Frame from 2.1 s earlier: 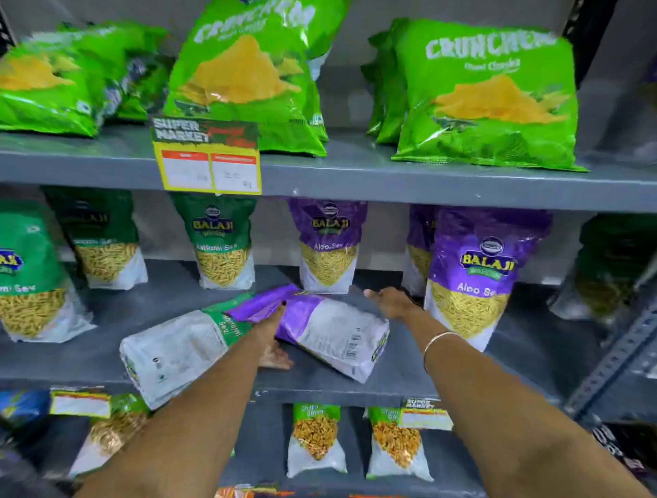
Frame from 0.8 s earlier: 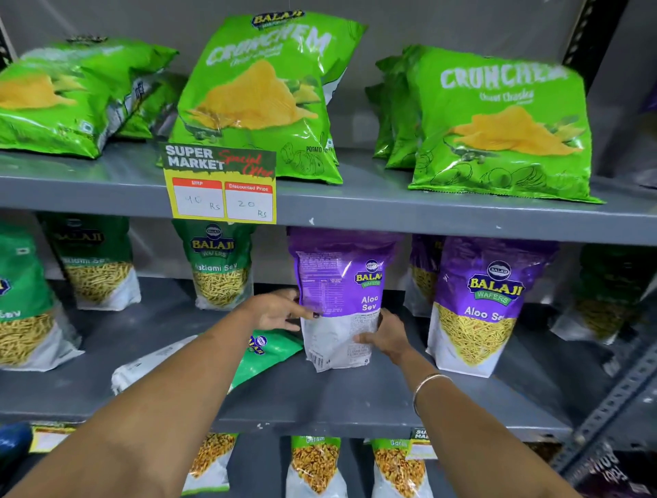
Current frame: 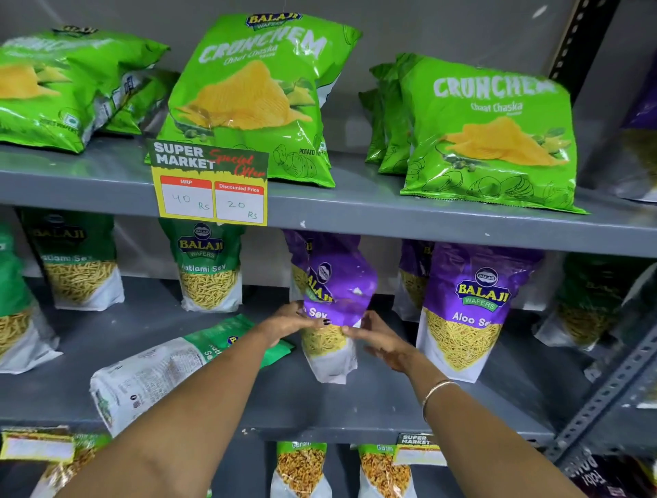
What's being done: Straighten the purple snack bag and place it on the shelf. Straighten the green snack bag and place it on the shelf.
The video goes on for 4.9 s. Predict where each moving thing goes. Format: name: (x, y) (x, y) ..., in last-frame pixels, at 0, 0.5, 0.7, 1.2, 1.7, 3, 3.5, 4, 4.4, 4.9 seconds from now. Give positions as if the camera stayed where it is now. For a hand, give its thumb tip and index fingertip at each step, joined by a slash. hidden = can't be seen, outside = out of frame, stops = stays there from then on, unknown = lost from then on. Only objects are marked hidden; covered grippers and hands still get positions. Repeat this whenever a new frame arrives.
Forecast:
purple Aloo Sev bag: (335, 313) (336, 306) (336, 302) (344, 301) stops
green Ratlami Sev bag: (169, 370) (169, 370) (169, 370) (184, 377) (169, 348) (175, 301) (188, 301) (190, 294) (184, 296) (184, 296)
green Ratlami Sev bag: (18, 308) (18, 308) (18, 308) (18, 308) (18, 308) (18, 308) (18, 308) (18, 308) (18, 308) (22, 290)
left hand: (322, 326)/(316, 312) (324, 333)/(312, 311) (320, 335)/(304, 311) (159, 346)/(161, 351) (135, 354)/(127, 352) (152, 332)/(162, 299) (160, 334)/(168, 312) (169, 322)/(163, 307) (114, 340)/(104, 344) outside
right hand: (343, 330)/(350, 320) (348, 346)/(347, 319) (349, 341)/(344, 320) (244, 363)/(245, 387) (192, 334)/(195, 335) (171, 346)/(193, 318) (191, 344)/(213, 312) (202, 331)/(218, 309) (201, 365)/(204, 367) outside/(56, 318)

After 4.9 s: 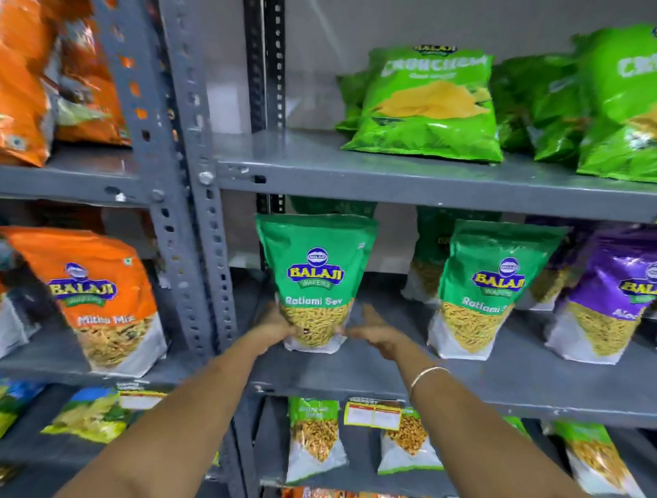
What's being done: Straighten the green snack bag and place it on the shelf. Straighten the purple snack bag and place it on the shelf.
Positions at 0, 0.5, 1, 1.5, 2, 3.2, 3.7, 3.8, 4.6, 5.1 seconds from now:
purple Aloo Sev bag: (611, 298) (611, 298) (611, 298) (611, 298) (611, 298) (611, 298) (611, 298) (611, 298) (613, 298) (634, 315)
green Ratlami Sev bag: (488, 290) (488, 290) (488, 290) (488, 290) (488, 290) (495, 311) (500, 317) (500, 317) (487, 319) (487, 319)
green Ratlami Sev bag: (315, 282) (318, 298) (317, 306) stops
left hand: (299, 334)/(287, 314) (300, 357)/(284, 331) (301, 366)/(285, 337) (306, 363)/(289, 331) (298, 370)/(278, 339) (466, 371)/(437, 347) (468, 377)/(442, 354) (471, 378)/(443, 352) (611, 359)/(565, 331) (615, 374)/(572, 351)
right hand: (339, 333)/(356, 307) (325, 352)/(346, 322) (325, 360)/(344, 329) (329, 358)/(351, 329) (347, 358)/(372, 331) (500, 369)/(499, 332) (501, 376)/(504, 339) (500, 375)/(503, 338) (620, 348)/(624, 325) (635, 372)/(619, 346)

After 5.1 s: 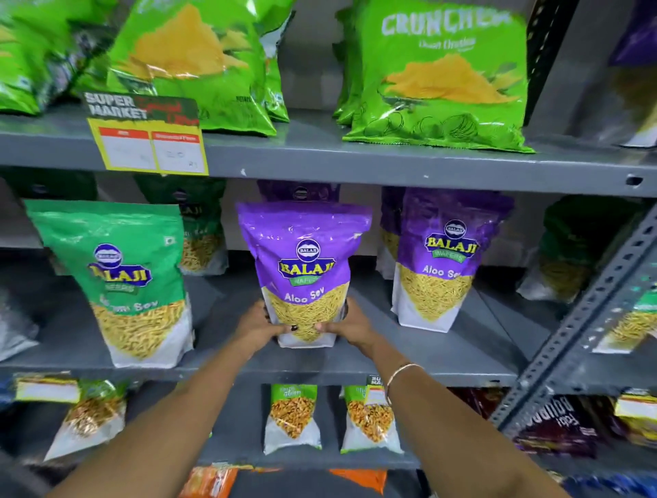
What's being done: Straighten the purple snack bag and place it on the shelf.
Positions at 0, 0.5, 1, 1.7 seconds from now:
purple Aloo Sev bag: (304, 274) (306, 289) stops
purple Aloo Sev bag: (443, 259) (443, 259) (443, 259) (425, 261)
left hand: (292, 333)/(277, 314) (292, 347)/(276, 324) (282, 388)/(266, 373) (415, 308)/(399, 283)
right hand: (315, 330)/(332, 306) (313, 348)/(333, 318) (341, 340)/(373, 312) (441, 306)/(443, 287)

